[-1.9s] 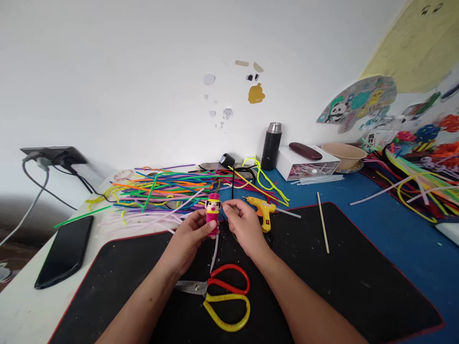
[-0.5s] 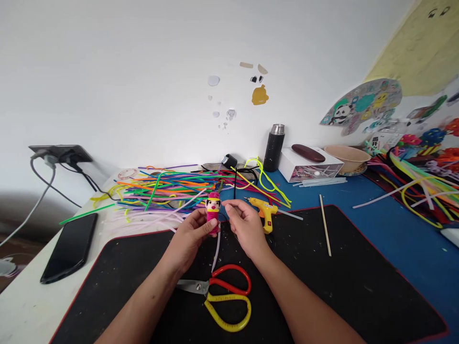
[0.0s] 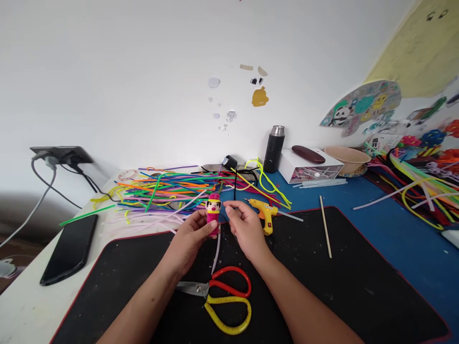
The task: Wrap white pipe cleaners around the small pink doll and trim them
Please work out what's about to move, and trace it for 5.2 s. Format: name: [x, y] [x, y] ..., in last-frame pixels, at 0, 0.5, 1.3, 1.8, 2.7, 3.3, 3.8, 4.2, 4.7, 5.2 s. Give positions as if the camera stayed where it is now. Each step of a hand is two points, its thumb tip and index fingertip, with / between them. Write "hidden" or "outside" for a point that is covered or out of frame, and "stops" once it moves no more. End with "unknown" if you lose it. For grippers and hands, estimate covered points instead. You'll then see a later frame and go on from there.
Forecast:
small pink doll: [214, 214] [214, 214] [215, 214] [216, 216] [205, 208] [207, 207] [210, 208] [211, 207] [214, 210] [217, 211]
right hand: [225, 205]/[223, 206] [226, 205]/[223, 205] [225, 205]/[222, 204] [226, 204]/[222, 204] [220, 208]/[217, 209] [214, 214]/[214, 214] [213, 214]/[213, 215] [214, 215]/[213, 214] [218, 209]/[217, 217] [220, 207]/[218, 216]

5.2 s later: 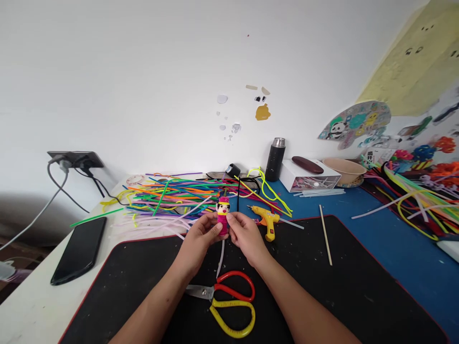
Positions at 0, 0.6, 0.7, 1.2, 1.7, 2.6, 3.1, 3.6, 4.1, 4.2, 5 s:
small pink doll: [223, 216] [224, 217] [224, 217] [224, 216] [220, 215] [217, 212] [217, 213] [216, 214] [217, 215] [216, 216] [217, 227]
left hand: [226, 223]/[223, 218] [226, 223]/[223, 219] [226, 224]/[224, 219] [227, 224]/[225, 219] [222, 220]/[218, 215] [221, 218]/[214, 216] [221, 218]/[217, 218] [223, 220]/[216, 218] [223, 222]/[215, 218] [222, 224]/[212, 219] [215, 233]/[213, 234]
right hand: [227, 212]/[223, 221] [227, 212]/[224, 222] [226, 212]/[224, 222] [227, 213]/[224, 222] [232, 209]/[228, 217] [222, 220]/[221, 220] [222, 221]/[221, 220] [222, 222]/[221, 220] [222, 224]/[221, 222] [222, 225]/[220, 224] [221, 235]/[220, 238]

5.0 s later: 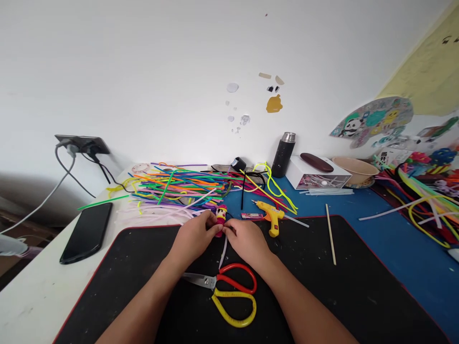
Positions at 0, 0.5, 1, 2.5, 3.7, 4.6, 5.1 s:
black pipe cleaner: [243, 190] [243, 190] [243, 190] [239, 191] [194, 201] [206, 199] [196, 198]
left hand: [219, 225]/[217, 226] [217, 223]/[213, 225] [217, 224]/[212, 224] [211, 205]/[209, 219] [199, 202]/[201, 202] [209, 200]/[207, 201] [204, 198]/[202, 200]
right hand: [225, 228]/[223, 230] [222, 230]/[222, 231] [220, 226]/[218, 228] [238, 177]/[241, 179] [241, 188]/[240, 197] [230, 204]/[227, 202] [228, 205]/[224, 206]

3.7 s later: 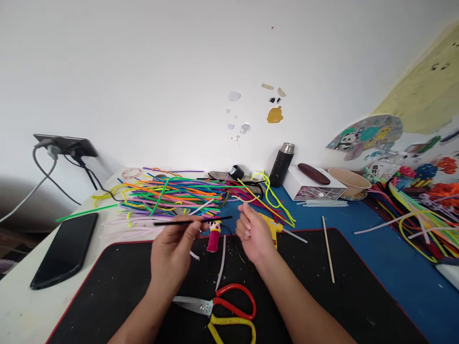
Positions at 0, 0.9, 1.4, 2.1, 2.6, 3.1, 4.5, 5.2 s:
black pipe cleaner: [194, 221] [205, 218] [194, 217] [207, 241] [209, 258] [205, 263] [215, 268] [216, 243]
left hand: [199, 220]/[200, 219] [209, 219]/[206, 217] [204, 217]/[200, 216] [224, 238]/[226, 235] [213, 224]/[215, 220] [227, 236]/[219, 233] [225, 233]/[221, 237] [219, 233]/[218, 238]
right hand: [243, 204]/[241, 212] [232, 222]/[227, 218] [228, 223]/[224, 223] [232, 223]/[233, 232] [231, 223]/[229, 231] [222, 231]/[219, 235] [225, 228]/[226, 234] [225, 230]/[224, 232]

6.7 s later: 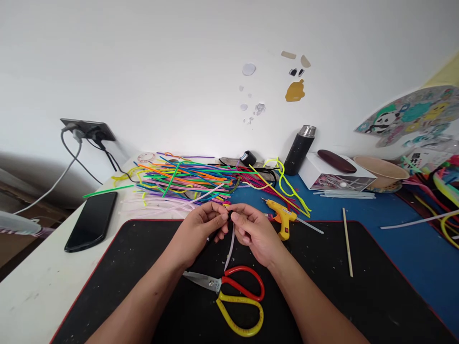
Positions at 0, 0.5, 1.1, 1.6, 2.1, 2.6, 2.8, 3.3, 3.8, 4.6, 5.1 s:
black pipe cleaner: [213, 242] [220, 240] [216, 243] [217, 243] [217, 244] [217, 245] [218, 245] [211, 249] [232, 216] stops
left hand: [234, 213]/[227, 217] [234, 213]/[226, 215] [236, 215]/[226, 218] [237, 217]/[226, 217] [236, 218]/[226, 217] [236, 218]/[227, 218] [238, 219]/[227, 219] [236, 217]/[228, 215] [236, 223]/[231, 219] [230, 218]/[228, 220] [230, 218]/[230, 223]
right hand: [230, 213]/[228, 211] [231, 212]/[229, 213] [231, 212]/[230, 215] [231, 212]/[230, 217] [232, 211]/[231, 218] [232, 212]/[233, 221] [232, 211]/[232, 221] [235, 209]/[233, 217] [235, 207]/[234, 214] stops

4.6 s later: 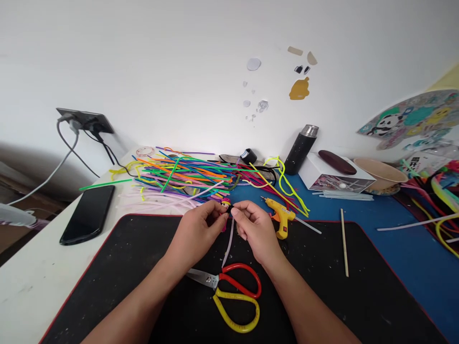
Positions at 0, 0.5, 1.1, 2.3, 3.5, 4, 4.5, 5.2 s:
black pipe cleaner: [228, 209] [229, 211] [230, 211] [214, 201] [229, 209] stops
left hand: [229, 216]/[227, 218] [229, 216]/[229, 220] [227, 215]/[226, 223] [210, 203]/[212, 205] [223, 214]/[226, 219] [224, 218]/[229, 223] [225, 215]/[229, 211] [224, 211]/[229, 210]
right hand: [231, 207]/[232, 211] [233, 207]/[235, 212] [234, 205]/[235, 211] [238, 198]/[236, 206] [230, 208]/[233, 215] [232, 206]/[235, 212] [229, 208]/[232, 213] [232, 206]/[233, 215]

